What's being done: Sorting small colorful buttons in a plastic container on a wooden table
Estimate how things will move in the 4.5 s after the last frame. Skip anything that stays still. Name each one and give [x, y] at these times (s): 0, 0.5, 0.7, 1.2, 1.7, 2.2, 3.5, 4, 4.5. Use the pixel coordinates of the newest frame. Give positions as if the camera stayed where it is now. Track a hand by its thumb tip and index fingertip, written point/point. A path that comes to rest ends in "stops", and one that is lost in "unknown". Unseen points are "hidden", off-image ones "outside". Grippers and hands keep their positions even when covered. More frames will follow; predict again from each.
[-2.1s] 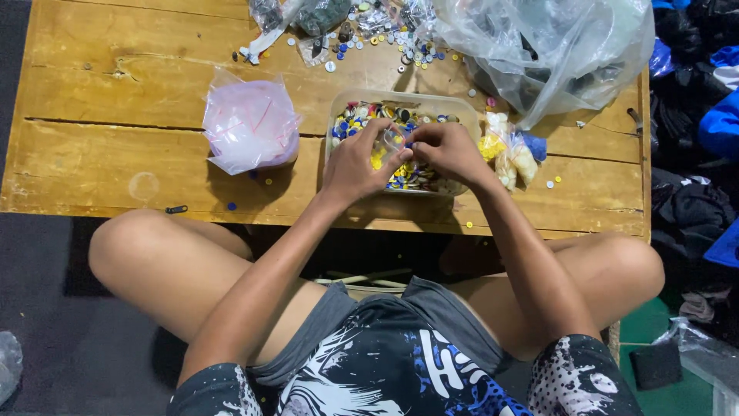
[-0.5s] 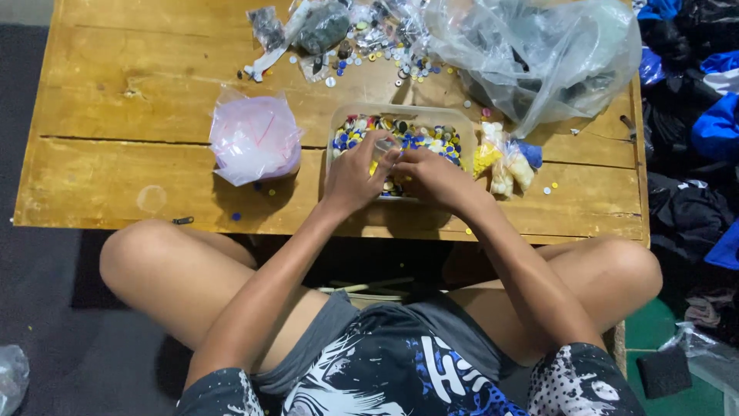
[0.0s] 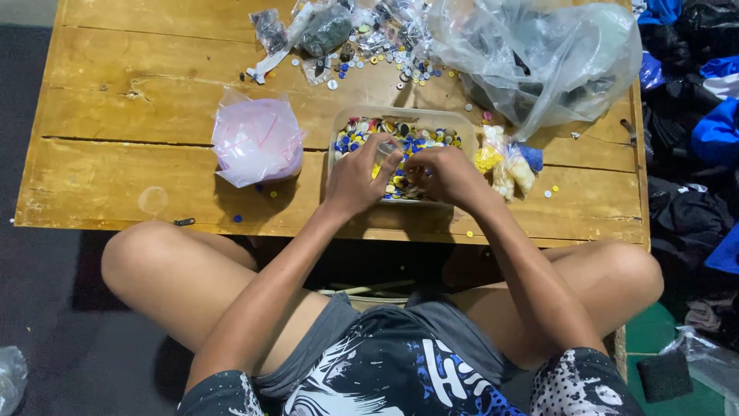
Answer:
left hand: [403, 155]/[397, 144] [413, 175]/[400, 149] [411, 176]/[400, 150] [405, 159]/[396, 144] [404, 161]/[395, 144] [411, 171]/[397, 147] [404, 152]/[377, 126] [404, 152]/[380, 130] [406, 155]/[383, 132]
right hand: [414, 180]/[403, 173] [418, 154]/[412, 142] [412, 157]/[402, 144] [398, 182]/[403, 180] [401, 184]/[402, 178] [423, 150]/[423, 140] [401, 173]/[393, 163] [431, 151]/[417, 142] [412, 154]/[411, 143]

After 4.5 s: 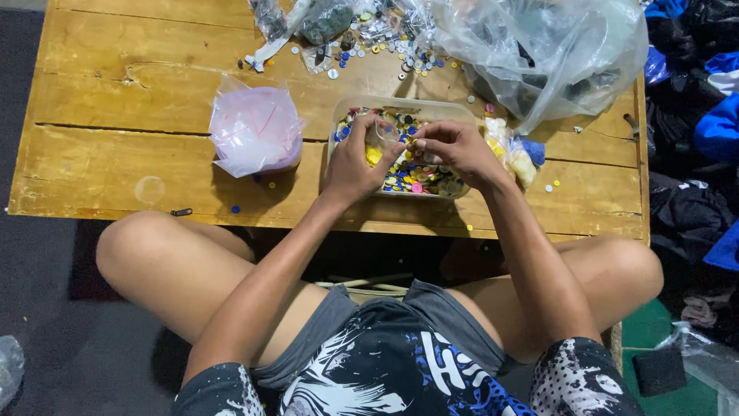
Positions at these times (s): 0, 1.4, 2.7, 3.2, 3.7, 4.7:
small clear plastic bag of yellow buttons: [379, 142] [388, 154] stops
left hand: [408, 146]/[384, 122] [407, 165]/[400, 144] [412, 163]/[402, 143] [409, 164]/[400, 143] [406, 171]/[402, 145] [409, 163]/[401, 144]
right hand: [413, 145]/[412, 135] [443, 137]/[431, 127] [434, 147]/[428, 137] [445, 144]/[431, 128] [419, 147]/[410, 131] [431, 129]/[422, 118]

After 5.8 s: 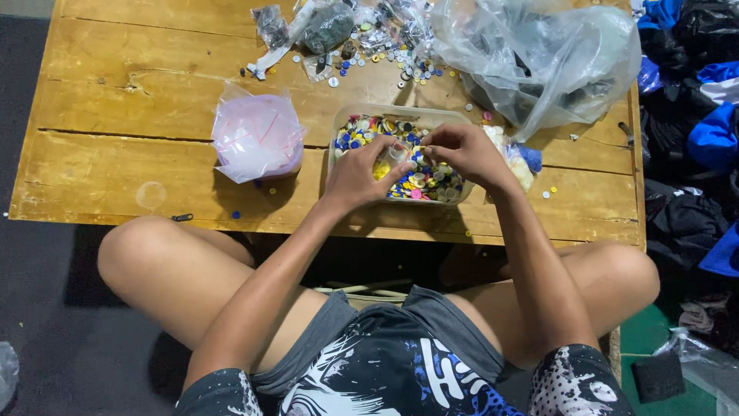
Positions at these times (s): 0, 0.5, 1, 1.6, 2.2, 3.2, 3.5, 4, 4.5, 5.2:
small clear plastic bag of yellow buttons: [388, 161] [390, 164] [387, 160] [375, 145] [369, 143] [370, 143] [370, 143] [377, 149] [391, 164] [374, 147]
left hand: [409, 171]/[400, 150] [410, 174]/[402, 151] [409, 173]/[400, 148] [397, 146]/[382, 131] [394, 138]/[377, 125] [393, 139]/[378, 127] [393, 141]/[378, 127] [403, 149]/[387, 132] [410, 175]/[400, 152] [397, 144]/[389, 132]
right hand: [427, 153]/[422, 144] [420, 149]/[417, 136] [446, 136]/[437, 122] [399, 163]/[398, 155] [389, 166]/[379, 157] [430, 161]/[418, 150] [428, 164]/[419, 149] [436, 149]/[432, 137] [417, 150]/[412, 140] [394, 171]/[394, 162]

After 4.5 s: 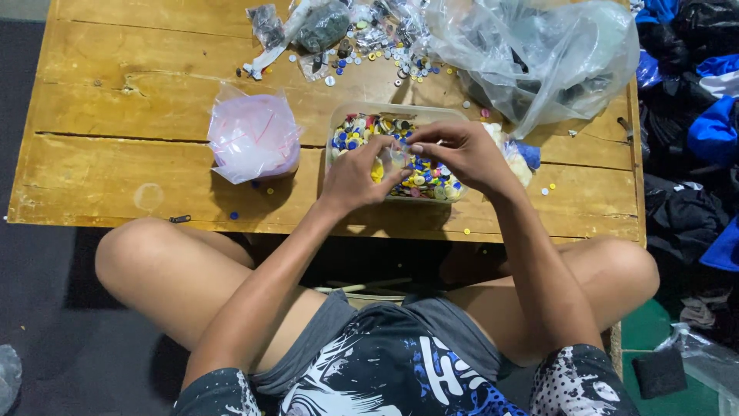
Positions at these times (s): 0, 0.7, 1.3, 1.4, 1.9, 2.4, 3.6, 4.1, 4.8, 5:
small clear plastic bag of yellow buttons: [387, 163] [370, 146] stops
left hand: [406, 173]/[396, 150] [392, 143]/[384, 131] [391, 142]/[383, 130] [392, 142]/[383, 130] [394, 144]/[384, 130] stops
right hand: [413, 148]/[408, 138] [391, 169]/[391, 161] [400, 153]/[400, 143] [405, 136]/[407, 127] [438, 123]/[421, 120] [399, 174]/[389, 162] [418, 148]/[411, 132] [413, 154]/[407, 134] [419, 157]/[409, 131] [418, 157]/[410, 132]

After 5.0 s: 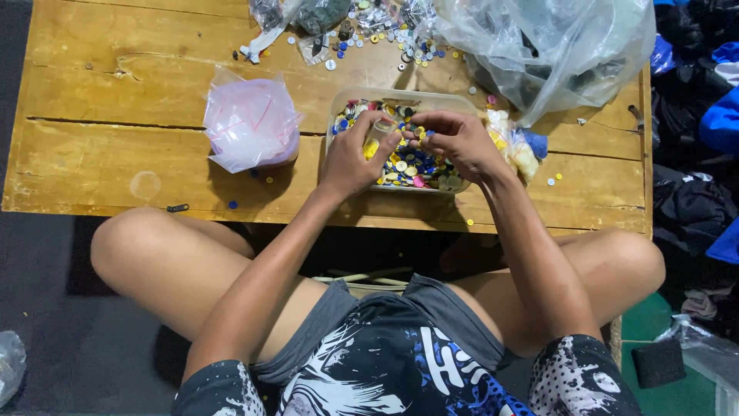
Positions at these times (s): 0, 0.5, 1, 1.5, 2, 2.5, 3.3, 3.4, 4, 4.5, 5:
small clear plastic bag of yellow buttons: [376, 138] [376, 138] [376, 138] [376, 139] [377, 140] [377, 139] [389, 153] stops
yellow button: hidden hidden hidden hidden hidden hidden [426, 128] [425, 127] [421, 132] [416, 138] [415, 139]
left hand: [400, 136]/[391, 121] [402, 136]/[392, 121] [402, 136]/[392, 121] [402, 135]/[393, 122] [402, 137]/[392, 121] [403, 137]/[392, 122] [411, 159]/[402, 141] [410, 159]/[402, 140] [410, 161]/[402, 140] [410, 165]/[403, 140] [408, 167]/[402, 141]
right hand: [423, 146]/[414, 119] [416, 142]/[411, 123] [419, 139]/[412, 124] [418, 139]/[409, 129] [420, 136]/[413, 122] [434, 135]/[422, 126] [427, 132]/[422, 115] [423, 130]/[421, 113] [420, 134]/[421, 120] [421, 142]/[416, 126] [417, 141]/[412, 121]

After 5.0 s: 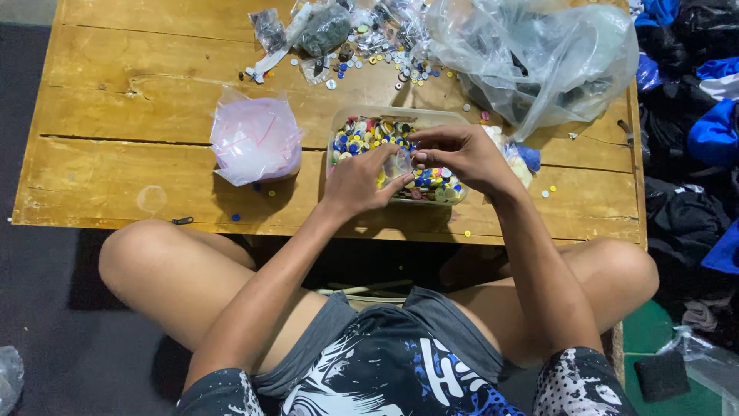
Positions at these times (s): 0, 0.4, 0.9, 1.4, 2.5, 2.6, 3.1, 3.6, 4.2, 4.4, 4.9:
small clear plastic bag of yellow buttons: [393, 166] [391, 168] [390, 169] [391, 167] [365, 146] [366, 148] [370, 150] [371, 150] stops
left hand: [406, 180]/[400, 155] [408, 180]/[400, 155] [408, 179]/[400, 154] [408, 178]/[400, 154] [387, 142]/[376, 130] [388, 144]/[377, 130] [392, 146]/[382, 132] [392, 146]/[380, 134] [397, 149]/[385, 138] stops
right hand: [414, 156]/[409, 137] [427, 146]/[423, 130] [429, 146]/[424, 130] [427, 143]/[422, 128] [397, 156]/[405, 153] [401, 158]/[404, 151] [424, 143]/[423, 135] [423, 142]/[422, 133] [421, 145]/[418, 133] stops

